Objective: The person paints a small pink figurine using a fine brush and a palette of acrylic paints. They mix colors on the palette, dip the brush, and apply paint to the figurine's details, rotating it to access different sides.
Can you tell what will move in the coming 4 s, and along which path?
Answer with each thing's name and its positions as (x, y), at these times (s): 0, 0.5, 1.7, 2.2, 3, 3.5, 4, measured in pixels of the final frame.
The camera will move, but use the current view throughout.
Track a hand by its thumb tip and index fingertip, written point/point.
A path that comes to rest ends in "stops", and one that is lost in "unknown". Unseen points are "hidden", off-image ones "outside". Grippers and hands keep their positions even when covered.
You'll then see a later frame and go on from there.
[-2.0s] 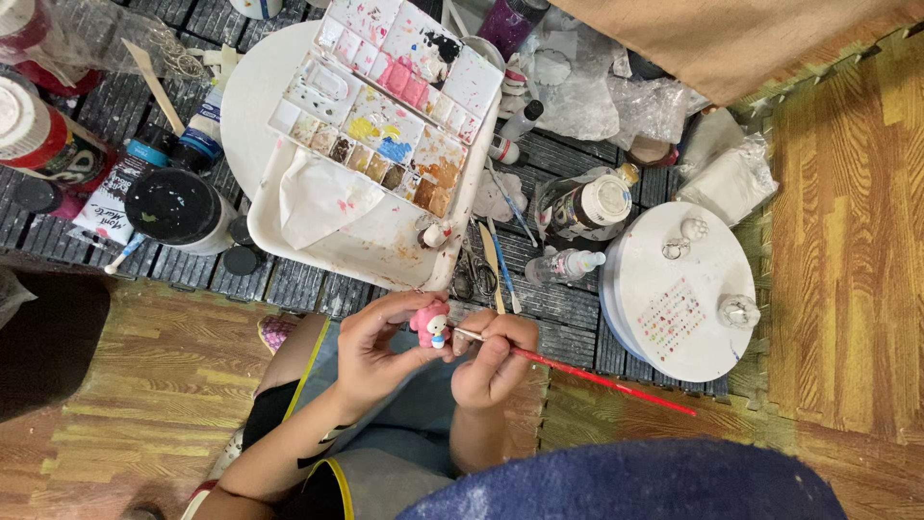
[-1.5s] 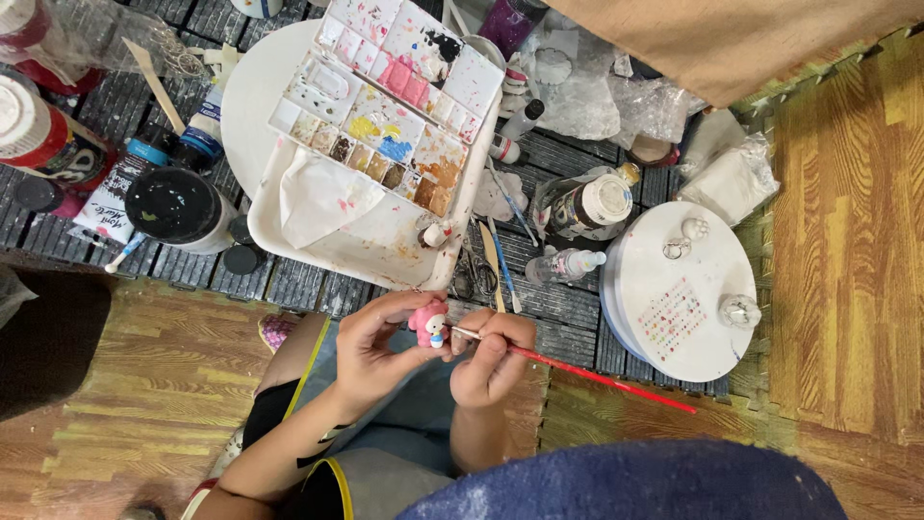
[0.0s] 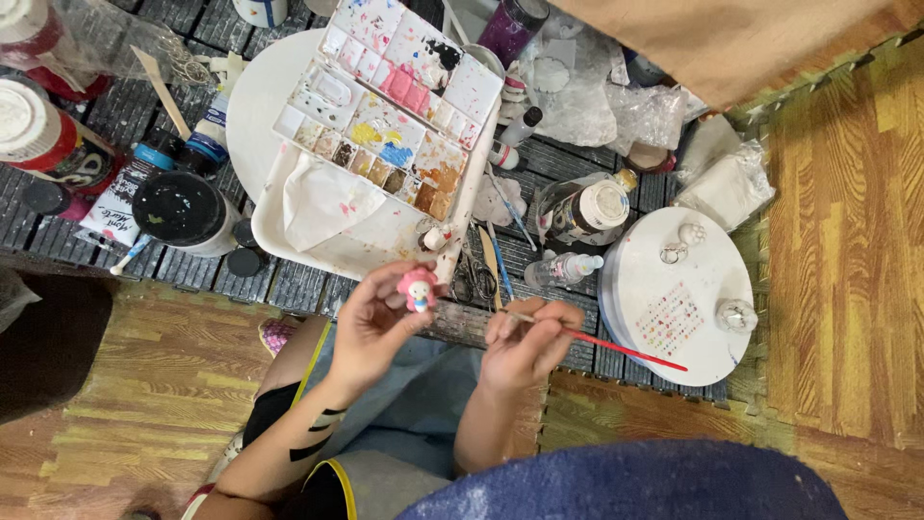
small pink figurine: (417, 289) (357, 246) (370, 261) (405, 275) (417, 287) (425, 292) (426, 301)
fine red paintbrush: (592, 339) (555, 296) (549, 297) (540, 313) (519, 332) (541, 348) (543, 356)
left hand: (428, 317)/(418, 267) (362, 269)/(354, 223) (340, 249)/(396, 241) (399, 295)/(401, 251) (420, 315)/(413, 260) (425, 321)/(418, 265) (430, 328)/(422, 275)
right hand: (553, 327)/(538, 318) (505, 271)/(504, 268) (502, 284)/(497, 283) (501, 285)/(498, 281) (485, 296)/(471, 300) (496, 322)/(476, 314) (497, 320)/(478, 319)

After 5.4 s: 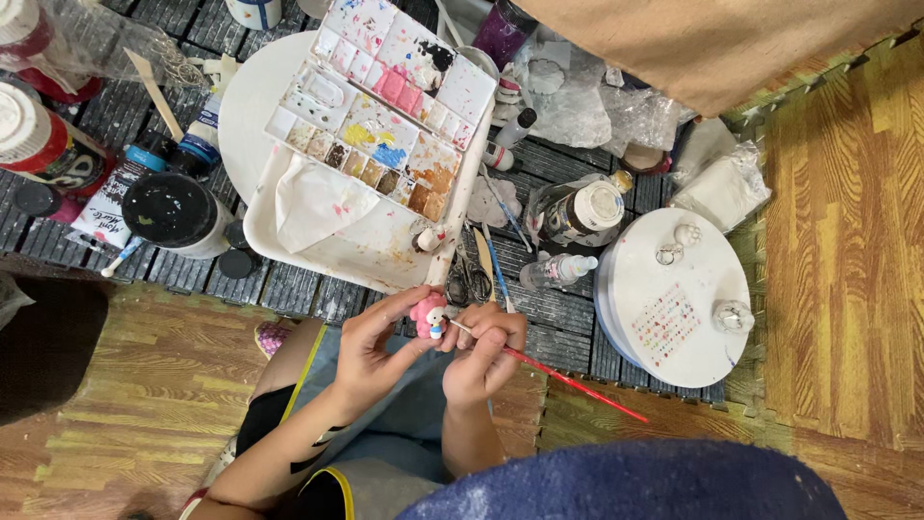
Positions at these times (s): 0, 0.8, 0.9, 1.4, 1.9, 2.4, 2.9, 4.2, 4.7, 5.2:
small pink figurine: (430, 316) (430, 317) (430, 317) (430, 316) (431, 316) (427, 310) (422, 305) (407, 317) stops
fine red paintbrush: (546, 368) (547, 369) (547, 368) (546, 368) (547, 367) (549, 368) (552, 350) (537, 356) stops
right hand: (497, 334)/(479, 332) (498, 333)/(480, 331) (498, 333)/(480, 331) (498, 335)/(480, 331) (500, 334)/(482, 330) (498, 333)/(481, 331) (533, 315)/(521, 309) (465, 332)/(455, 327) stops

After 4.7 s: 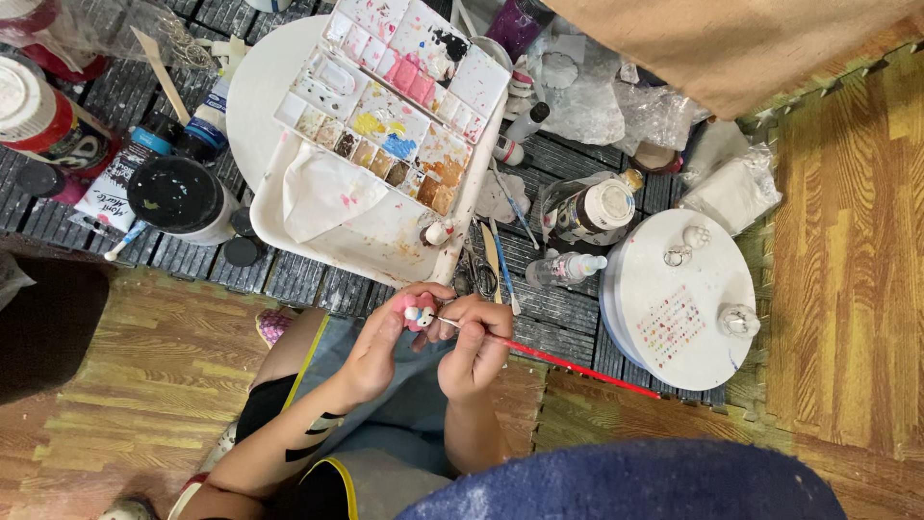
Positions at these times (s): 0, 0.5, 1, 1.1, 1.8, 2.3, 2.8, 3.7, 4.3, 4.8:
small pink figurine: (417, 311) (417, 311) (419, 311) (419, 311) (420, 312) (431, 298) (440, 305) (440, 315) stops
fine red paintbrush: (546, 355) (545, 355) (547, 355) (547, 354) (547, 354) (586, 330) (551, 364) stops
left hand: (392, 313)/(444, 294) (393, 311)/(444, 293) (395, 313)/(445, 294) (395, 313)/(445, 294) (398, 314)/(446, 295) (432, 323)/(433, 269) (443, 333)/(434, 285) (445, 343)/(436, 298) stops
right hand: (474, 329)/(462, 323) (473, 328)/(464, 320) (475, 328)/(464, 322) (477, 327)/(465, 321) (478, 327)/(466, 323) (551, 314)/(538, 305) (510, 334)/(492, 329) (504, 332)/(486, 331) stops

